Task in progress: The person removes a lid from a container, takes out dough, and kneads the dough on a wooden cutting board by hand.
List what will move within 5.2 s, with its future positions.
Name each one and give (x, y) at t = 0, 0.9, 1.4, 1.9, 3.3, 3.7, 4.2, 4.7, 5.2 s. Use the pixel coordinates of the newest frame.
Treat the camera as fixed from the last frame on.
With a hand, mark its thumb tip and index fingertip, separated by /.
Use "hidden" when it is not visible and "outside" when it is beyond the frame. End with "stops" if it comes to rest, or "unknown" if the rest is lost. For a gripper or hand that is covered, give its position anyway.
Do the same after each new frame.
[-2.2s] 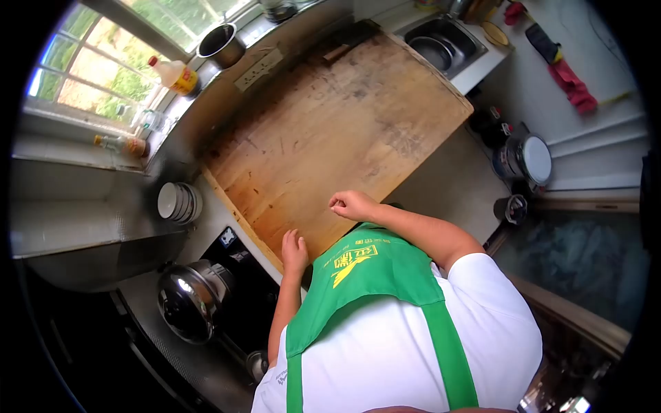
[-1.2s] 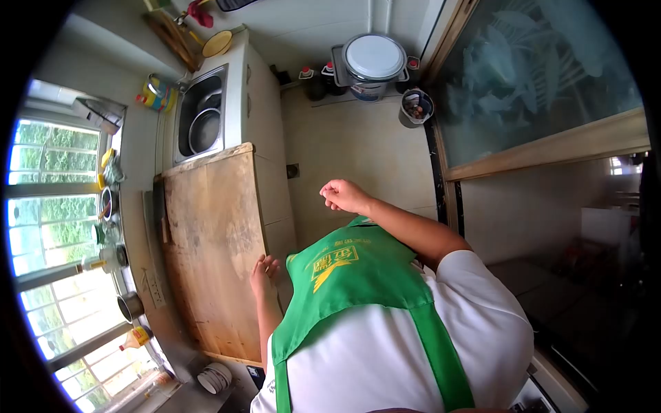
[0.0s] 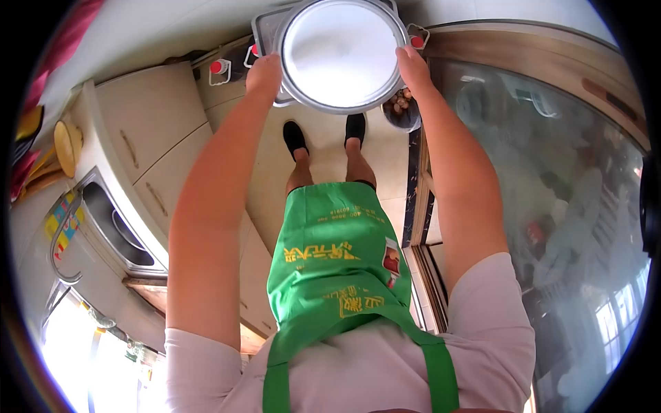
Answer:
round white metal lid: (340, 52) (333, 57) (280, 140) (298, 154) (322, 75) (338, 60) (335, 50) stops
lump of pale dough: hidden hidden (344, 52) (339, 52) (432, 137) (412, 126) (217, 267) (256, 365) (228, 362)
left hand: (273, 53)/(276, 65) (273, 45)/(281, 62) (218, 124)/(231, 126) (240, 139)/(252, 140) (253, 71)/(269, 76) (276, 53)/(266, 47) (175, 265)/(222, 232) (242, 360)/(245, 342) (230, 363)/(224, 360)
right hand: (399, 48)/(398, 50) (389, 55)/(393, 51) (355, 75)/(370, 48) (340, 67)/(334, 38) (458, 153)/(431, 126) (445, 143)/(407, 110) (230, 269)/(236, 207) (234, 377)/(223, 348) (229, 358)/(218, 354)

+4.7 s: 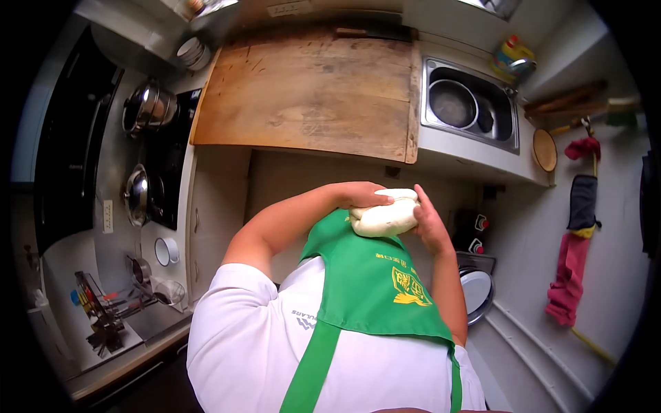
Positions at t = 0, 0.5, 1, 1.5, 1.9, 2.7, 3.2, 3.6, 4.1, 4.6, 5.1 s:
lump of pale dough: (385, 214) (290, 91) (272, 92) (278, 80) (284, 88) (280, 80) (282, 82) (270, 97) (282, 85) (286, 89) (286, 96)
left hand: (393, 199)/(392, 202) (287, 93)/(288, 82) (278, 91)/(279, 85) (287, 69)/(286, 70) (292, 63)/(293, 70) (286, 82)/(285, 75) (289, 64)/(291, 70) (274, 106)/(275, 97) (288, 79)/(289, 80) (286, 73)/(287, 82) (290, 106)/(286, 95)
right hand: (415, 205)/(413, 189) (295, 97)/(305, 83) (278, 91)/(279, 84) (289, 74)/(291, 72) (293, 66)/(297, 68) (287, 85)/(287, 80) (294, 66)/(300, 73) (272, 100)/(275, 94) (290, 81)/(292, 80) (288, 68)/(294, 77) (292, 107)/(289, 99)

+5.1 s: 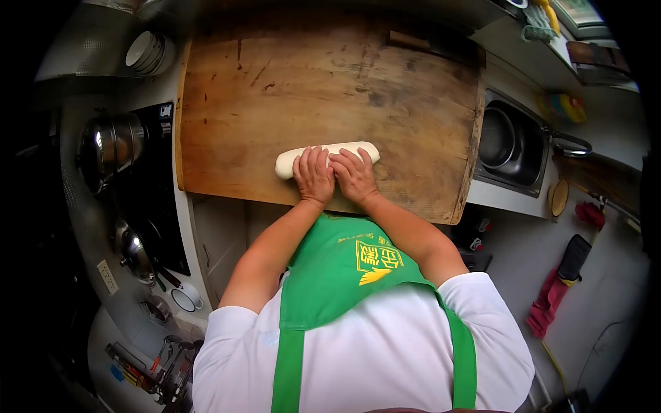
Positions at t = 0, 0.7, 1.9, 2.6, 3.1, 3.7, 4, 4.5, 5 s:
lump of pale dough: (327, 158) (317, 131) (318, 139) (317, 171) (316, 150) (309, 170) (322, 156) (330, 148) (331, 167)
left hand: (330, 166)/(323, 149) (325, 105)/(325, 115) (296, 116)/(298, 127) (325, 163)/(323, 159) (330, 127)/(327, 134) (324, 168)/(323, 163) (333, 139)/(330, 140) (329, 120)/(326, 122) (344, 161)/(343, 157)
right hand: (336, 171)/(332, 162) (333, 105)/(337, 108) (306, 105)/(315, 115) (330, 159)/(330, 156) (335, 124)/(338, 129) (327, 167)/(330, 160) (335, 140)/(339, 140) (337, 124)/(338, 130) (350, 166)/(350, 159)

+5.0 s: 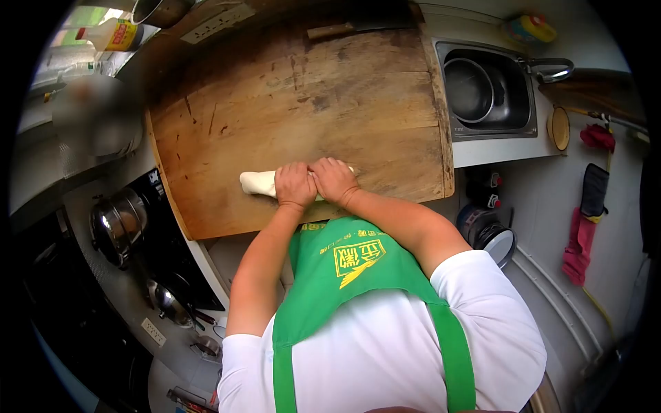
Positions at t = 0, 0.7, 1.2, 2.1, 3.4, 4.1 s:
lump of pale dough: (297, 183) (288, 177) (267, 184) (259, 170) (293, 180) (291, 174)
left hand: (308, 173)/(306, 170) (306, 155)/(299, 148) (281, 171)/(271, 154) (228, 171)/(231, 169) (272, 154)/(272, 148) (286, 142)/(285, 148)
right hand: (314, 175)/(313, 169) (328, 187)/(325, 161) (279, 186)/(280, 176) (241, 163)/(250, 158) (289, 140)/(278, 136) (293, 142)/(292, 142)

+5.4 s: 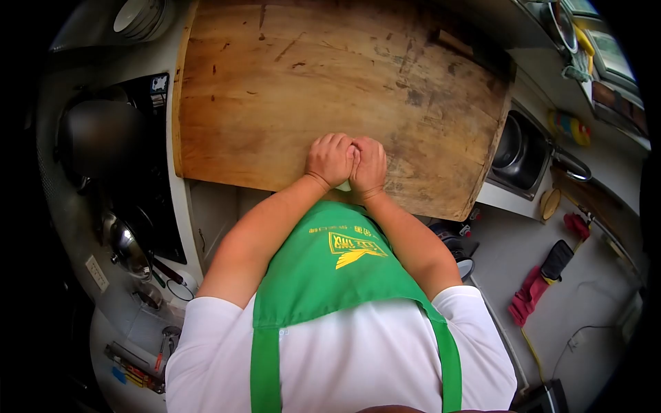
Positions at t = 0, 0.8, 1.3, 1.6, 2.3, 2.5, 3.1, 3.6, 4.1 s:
lump of pale dough: (345, 172) (330, 157) (335, 134) (338, 126) (325, 170) (335, 162) (347, 126) (339, 164) (340, 155)
left hand: (353, 149)/(352, 144) (342, 138)/(337, 135) (346, 98)/(336, 104) (345, 87)/(335, 94) (342, 166)/(340, 154) (345, 143)/(343, 130) (343, 77)/(340, 79) (354, 135)/(349, 129) (354, 134)/(353, 127)
right hand: (354, 151)/(355, 142) (348, 136)/(350, 132) (351, 96)/(349, 100) (353, 87)/(353, 93) (341, 170)/(344, 160) (347, 145)/(348, 137) (365, 85)/(359, 86) (364, 135)/(360, 135) (356, 137)/(358, 133)

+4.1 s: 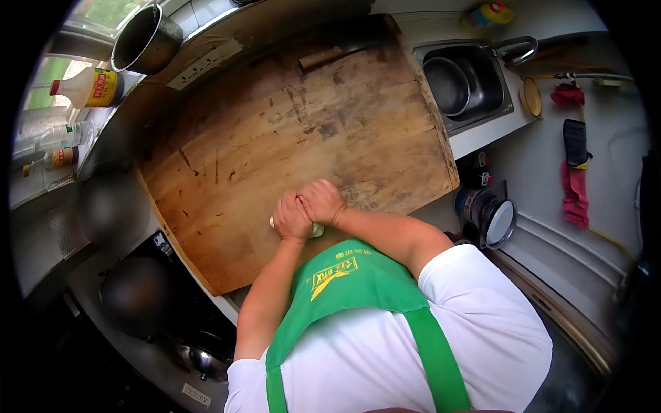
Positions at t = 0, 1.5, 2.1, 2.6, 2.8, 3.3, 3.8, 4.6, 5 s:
lump of pale dough: (301, 221) (302, 217) (293, 218) (290, 221) (284, 220) (286, 215) (283, 231) (284, 212) (291, 242)
left hand: (299, 198)/(296, 193) (289, 198)/(287, 194) (277, 199)/(277, 197) (293, 224)/(282, 214) (279, 205)/(276, 201) (281, 210)/(276, 207) (274, 219)/(272, 217) (254, 187)/(258, 189) (287, 231)/(279, 223)
right hand: (302, 200)/(302, 196) (291, 200)/(289, 193) (285, 202)/(288, 196) (298, 222)/(288, 211) (282, 208)/(275, 200) (271, 195)/(281, 192) (280, 210)/(281, 206) (261, 173)/(269, 175) (290, 226)/(289, 216)

